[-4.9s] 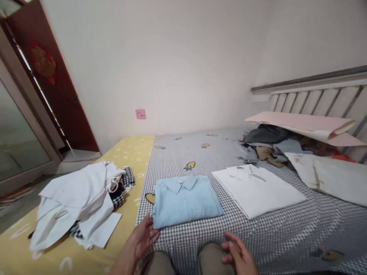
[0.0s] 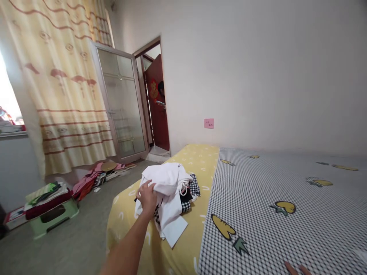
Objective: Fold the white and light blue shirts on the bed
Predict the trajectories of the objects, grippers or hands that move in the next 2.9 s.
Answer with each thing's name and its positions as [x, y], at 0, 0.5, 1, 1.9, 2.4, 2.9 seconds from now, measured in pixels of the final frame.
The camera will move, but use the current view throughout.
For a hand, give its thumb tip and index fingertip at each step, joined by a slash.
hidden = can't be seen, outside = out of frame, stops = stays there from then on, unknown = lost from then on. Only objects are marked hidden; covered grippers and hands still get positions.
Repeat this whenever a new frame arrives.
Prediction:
white long-sleeved shirt: [163, 187] [179, 174] outside outside outside outside
left hand: [156, 186]/[157, 185] [187, 122]/[182, 121] [230, 261]/[239, 249] outside unknown

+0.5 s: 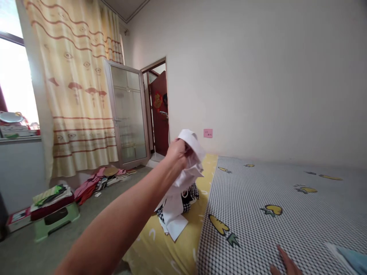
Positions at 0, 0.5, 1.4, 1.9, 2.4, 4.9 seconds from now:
white long-sleeved shirt: [183, 176] [226, 254] outside outside outside [256, 259]
left hand: [191, 136]/[187, 135] [222, 242]/[230, 234] outside unknown

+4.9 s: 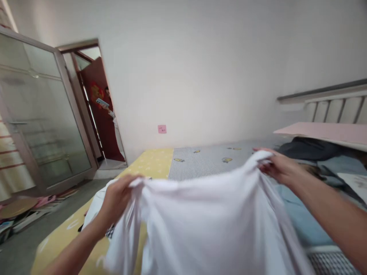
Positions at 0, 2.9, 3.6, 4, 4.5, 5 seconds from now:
white long-sleeved shirt: [204, 225] [205, 215] [205, 215] [203, 212] [207, 222] [199, 205]
right hand: [257, 152]/[255, 150] [203, 228]/[197, 218] [204, 207]/[201, 201] [203, 184]/[200, 182] [212, 193]/[211, 188] [201, 172]/[203, 162]

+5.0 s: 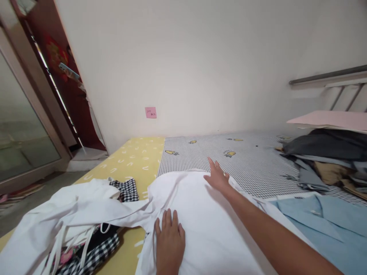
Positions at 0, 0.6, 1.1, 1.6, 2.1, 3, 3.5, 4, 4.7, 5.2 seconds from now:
white long-sleeved shirt: [201, 225] [201, 225] [201, 225] [201, 225] [201, 225] [201, 225] outside outside outside outside
left hand: [177, 225]/[176, 212] [172, 219]/[172, 207] [167, 199]/[169, 187] [170, 206]/[167, 194] [174, 223]/[171, 208] unknown
right hand: [205, 177]/[206, 162] [206, 219]/[203, 206] [207, 216]/[202, 203] [221, 191]/[222, 184] [218, 265]/[208, 242] unknown

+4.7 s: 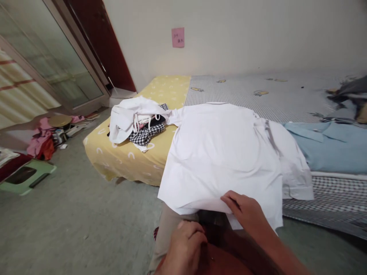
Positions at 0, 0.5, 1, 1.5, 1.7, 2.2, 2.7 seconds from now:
white long-sleeved shirt: [221, 159] [215, 153] [219, 153] [220, 152] [222, 152] [221, 153] [219, 155]
left hand: [198, 236]/[207, 243] [194, 211]/[199, 203] [210, 216]/[213, 204] [197, 200]/[200, 203] [198, 198]/[201, 201] [202, 217]/[209, 207] [214, 224]/[214, 227]
right hand: [222, 197]/[226, 207] [241, 151]/[240, 142] [237, 213]/[229, 211] [247, 201]/[240, 202] [250, 199]/[242, 199] [244, 198]/[238, 202] [228, 213]/[224, 216]

